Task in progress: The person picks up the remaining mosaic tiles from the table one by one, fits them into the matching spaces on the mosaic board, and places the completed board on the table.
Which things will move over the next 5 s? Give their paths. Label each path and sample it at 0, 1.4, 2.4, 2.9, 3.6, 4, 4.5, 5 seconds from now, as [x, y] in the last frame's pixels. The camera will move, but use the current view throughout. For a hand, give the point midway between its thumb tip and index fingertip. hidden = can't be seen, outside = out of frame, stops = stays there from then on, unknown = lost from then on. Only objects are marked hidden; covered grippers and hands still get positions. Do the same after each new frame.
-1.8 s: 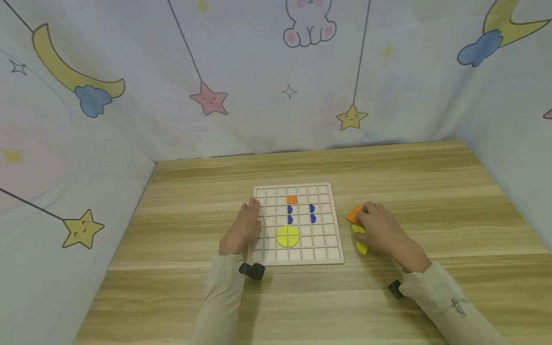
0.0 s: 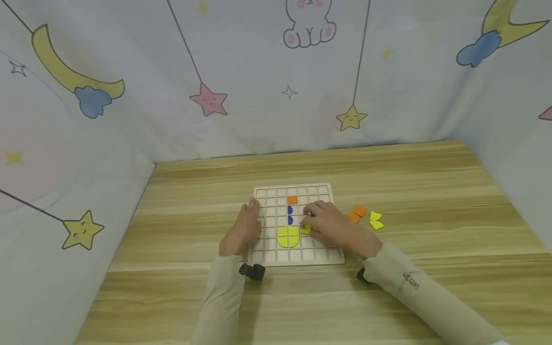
yellow quarter-circle tile: [375, 216] [375, 216] [375, 216] [375, 216] [372, 215] [354, 212] [333, 222] [321, 228]
right hand: [301, 228] [303, 226] [347, 207] [369, 221] [369, 220] [349, 213] [327, 222] [316, 228]

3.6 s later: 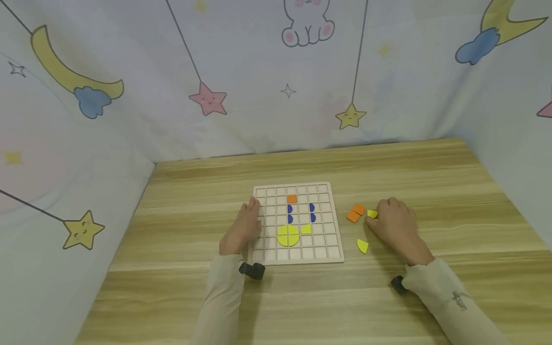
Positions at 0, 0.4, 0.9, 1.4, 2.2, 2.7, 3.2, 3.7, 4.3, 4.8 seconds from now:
yellow quarter-circle tile: [372, 214] [353, 211] [333, 220] [320, 227] stops
yellow quarter-circle tile: [362, 246] [362, 246] [362, 246] [362, 246] [362, 246] [362, 246] [362, 246] [362, 244] [359, 243] [337, 235]
right hand: [368, 218] [348, 211] [327, 220] [316, 227] [316, 226] [336, 218] [352, 229] [357, 245] [354, 244] [333, 237]

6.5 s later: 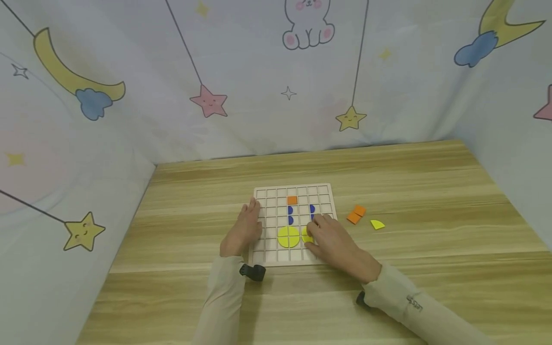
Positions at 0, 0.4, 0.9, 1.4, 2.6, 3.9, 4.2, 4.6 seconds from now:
yellow quarter-circle tile: [377, 224] [377, 224] [377, 224] [376, 224] [368, 223] [335, 230] [326, 236] [322, 240]
right hand: [303, 240] [304, 241] [331, 231] [375, 221] [363, 224] [331, 232] [322, 238] [319, 240]

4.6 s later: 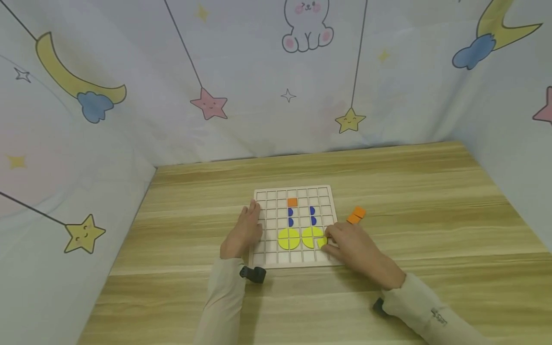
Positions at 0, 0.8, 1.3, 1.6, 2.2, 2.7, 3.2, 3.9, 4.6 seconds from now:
orange square tile: [354, 219] [354, 219] [354, 219] [353, 219] [353, 219] [351, 217] [338, 204] [312, 198] [303, 200]
right hand: [319, 242] [319, 240] [324, 237] [338, 223] [346, 219] [345, 217] [331, 204] [306, 197] [299, 200]

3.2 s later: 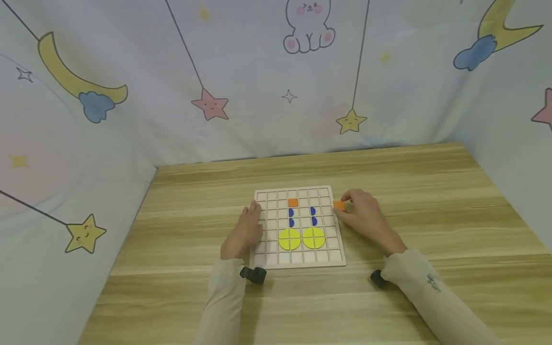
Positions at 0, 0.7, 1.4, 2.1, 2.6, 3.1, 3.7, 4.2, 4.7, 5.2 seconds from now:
orange square tile: [339, 205] [313, 199] [304, 201] stops
orange square tile: [361, 212] [361, 212] [361, 212] [361, 212] [361, 212] [361, 212] [361, 212] [362, 212] [361, 211] [348, 203]
right hand: [332, 204] [306, 198] [299, 201] [300, 198] [304, 198] [319, 203] [346, 207] [359, 213] [360, 213] [346, 204]

